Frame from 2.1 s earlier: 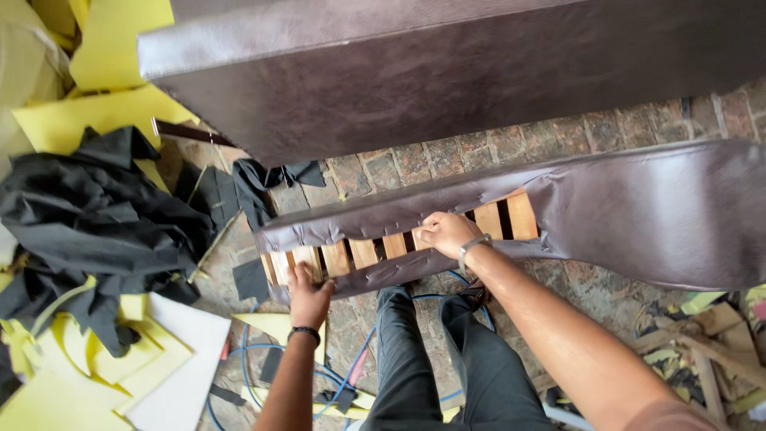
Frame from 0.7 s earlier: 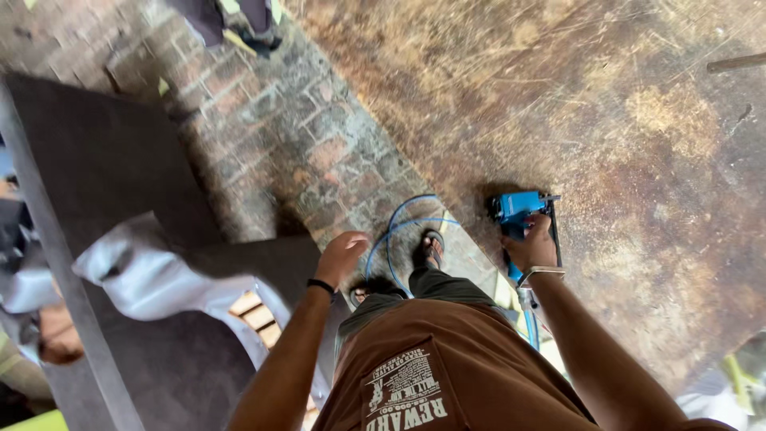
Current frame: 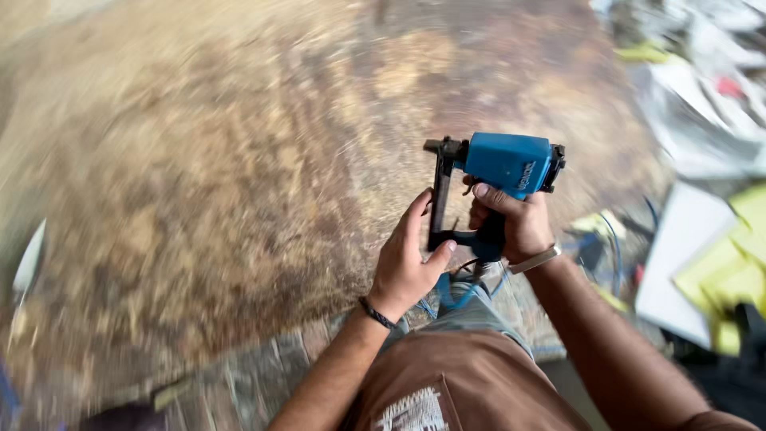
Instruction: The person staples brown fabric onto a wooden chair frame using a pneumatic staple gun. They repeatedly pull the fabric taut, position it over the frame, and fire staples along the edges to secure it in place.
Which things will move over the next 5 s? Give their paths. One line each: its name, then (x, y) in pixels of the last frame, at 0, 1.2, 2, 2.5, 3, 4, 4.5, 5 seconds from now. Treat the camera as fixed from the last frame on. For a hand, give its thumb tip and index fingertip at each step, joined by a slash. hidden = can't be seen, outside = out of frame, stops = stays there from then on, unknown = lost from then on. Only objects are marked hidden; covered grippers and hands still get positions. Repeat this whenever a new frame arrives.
blue pneumatic staple gun with air hose: (498, 186) outside outside (446, 420) (430, 416) outside stops
wooden chair frame piece covered in brown fabric: outside outside (421, 359) (391, 355) (374, 367) (366, 378) (363, 388) (363, 392)
left hand: (447, 247)/(422, 193) (478, 386)/(480, 382) (438, 367)/(443, 368) (415, 390)/(421, 393) (410, 405)/(410, 399) (401, 414)/(403, 404) (392, 399)/(395, 389) (396, 414)/(393, 400)
right hand: (478, 195)/(472, 187) outside outside (430, 414)/(440, 417) (414, 409)/(432, 420) outside outside outside

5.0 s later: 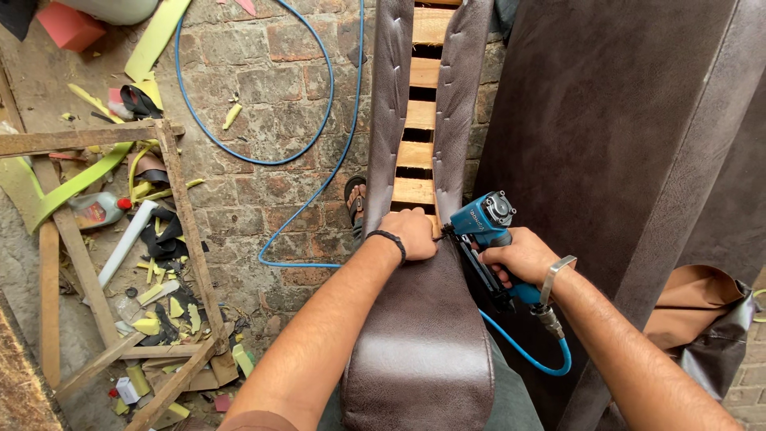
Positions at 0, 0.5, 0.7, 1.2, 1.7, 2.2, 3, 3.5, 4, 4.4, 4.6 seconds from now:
blue pneumatic staple gun with air hose: (486, 232) (494, 231) (495, 233) (484, 231) (491, 223) (510, 233) (489, 237) (497, 241) (473, 226) (479, 242) (473, 244)
wooden chair frame piece covered in brown fabric: (414, 204) (420, 199) (422, 190) (425, 191) (430, 192) (438, 194) (444, 197) (446, 199) (449, 206) (452, 218) (449, 218)
left hand: (433, 247)/(421, 233) (437, 239)/(425, 233) (436, 228)/(426, 217) (437, 227)/(429, 212) (439, 225)/(434, 214) (446, 227)/(437, 221) (437, 219)/(438, 213) (443, 226)/(438, 218) (431, 254)/(396, 223) (428, 255)/(400, 236) (428, 252)/(401, 238)
right hand: (481, 260)/(476, 255) (487, 259)/(483, 253) (487, 264)/(484, 258) (488, 261)/(489, 262) (489, 249)/(487, 251) (535, 241)/(496, 216) (501, 226)/(490, 222) (514, 237)/(494, 227) (489, 255)/(494, 239) (479, 261)/(484, 262) (476, 263)/(486, 263)

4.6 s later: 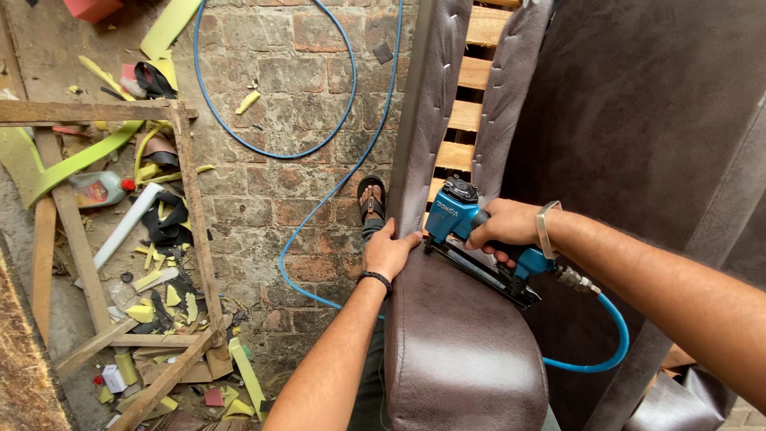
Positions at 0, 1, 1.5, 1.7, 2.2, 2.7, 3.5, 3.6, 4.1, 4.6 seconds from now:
blue pneumatic staple gun with air hose: (469, 227) (493, 228) (533, 216) (557, 225) (587, 169) (573, 147) (617, 100) (611, 79) (589, 59) (528, 119)
wooden chair frame piece covered in brown fabric: (445, 201) (434, 194) (444, 174) (484, 143) (539, 28) (574, 12) outside outside outside outside
left hand: (418, 233)/(392, 216) (378, 208)/(373, 201) (412, 224)/(408, 202) (457, 229)/(446, 210) (565, 115)/(560, 77) (590, 84)/(605, 49) (617, 71)/(645, 33) (617, 67)/(648, 25) (580, 66)/outside (586, 37)/(635, 5)
right hand: (470, 246)/(478, 248) (496, 248)/(501, 250) (516, 241)/(522, 242) (534, 230)/(539, 236) (560, 175)/(562, 179) (546, 142)/(552, 139) (578, 93)/(594, 85) (571, 82)/(587, 78) (556, 56)/(565, 60) (508, 125)/(510, 120)

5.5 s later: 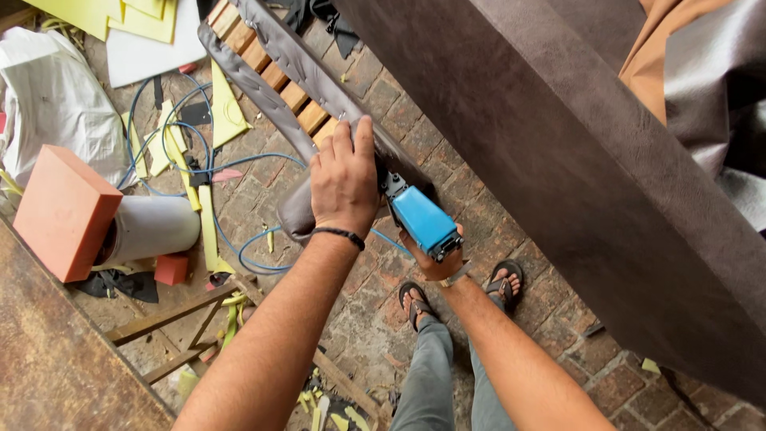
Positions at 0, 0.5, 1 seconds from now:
blue pneumatic staple gun with air hose: (421, 220) (434, 218) (410, 241)
wooden chair frame piece covered in brown fabric: (318, 127) (318, 127) (275, 124)
left hand: (365, 154)/(363, 117) (369, 150)/(364, 113) (273, 240)/(293, 177)
right hand: (404, 233)/(408, 224) (412, 231)/(416, 218) (387, 250)/(391, 238)

